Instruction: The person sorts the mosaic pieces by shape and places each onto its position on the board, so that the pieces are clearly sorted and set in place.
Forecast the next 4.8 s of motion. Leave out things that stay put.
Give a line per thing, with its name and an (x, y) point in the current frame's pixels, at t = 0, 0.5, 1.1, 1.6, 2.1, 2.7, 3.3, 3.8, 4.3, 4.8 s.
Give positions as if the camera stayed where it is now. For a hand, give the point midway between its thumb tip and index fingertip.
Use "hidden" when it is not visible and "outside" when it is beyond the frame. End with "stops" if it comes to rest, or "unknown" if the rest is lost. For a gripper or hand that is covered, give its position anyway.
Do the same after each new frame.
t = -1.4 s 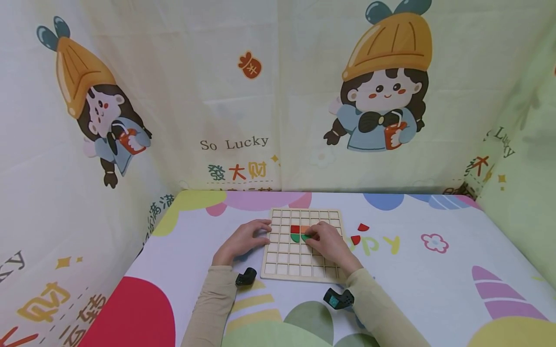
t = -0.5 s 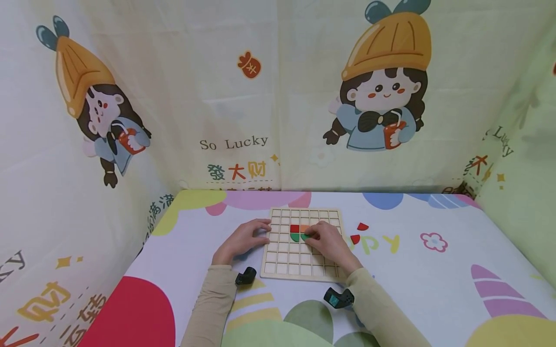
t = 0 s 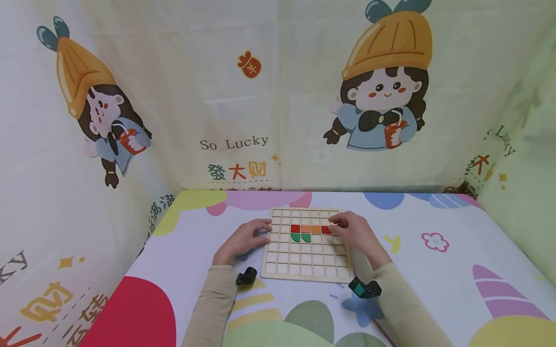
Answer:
red quarter-circle mosaic piece: (356, 239) (356, 239) (356, 239) (355, 239) (354, 240) (353, 239) (355, 240) (355, 239) (352, 232) (345, 224)
right hand: (330, 226) (359, 223) (360, 232) (357, 239) (357, 243) (356, 244) (355, 244) (355, 244) (353, 236) (346, 228)

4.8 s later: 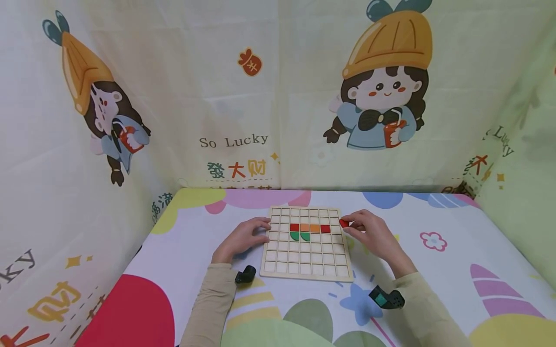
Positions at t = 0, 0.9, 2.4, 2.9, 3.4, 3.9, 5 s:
red quarter-circle mosaic piece: (344, 223) (334, 231) (316, 235) stops
right hand: (345, 227) (334, 235) (316, 239) (315, 240) (316, 240) (315, 240) (329, 232)

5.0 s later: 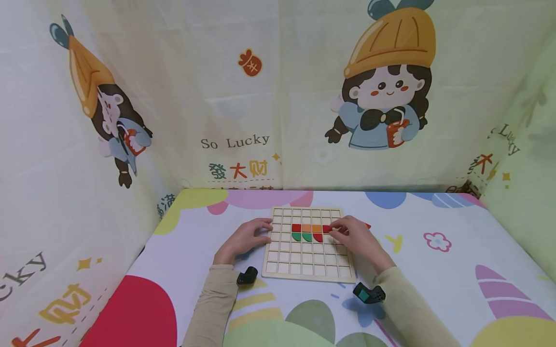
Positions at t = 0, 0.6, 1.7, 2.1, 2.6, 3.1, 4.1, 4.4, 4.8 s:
red quarter-circle mosaic piece: (368, 226) (365, 227) (360, 226) (360, 227) (359, 227) (359, 228) (353, 224) (346, 223) (338, 225)
right hand: (331, 233) (370, 229) (360, 229) (360, 229) (359, 231) (357, 231) (354, 227) (347, 227) (339, 230)

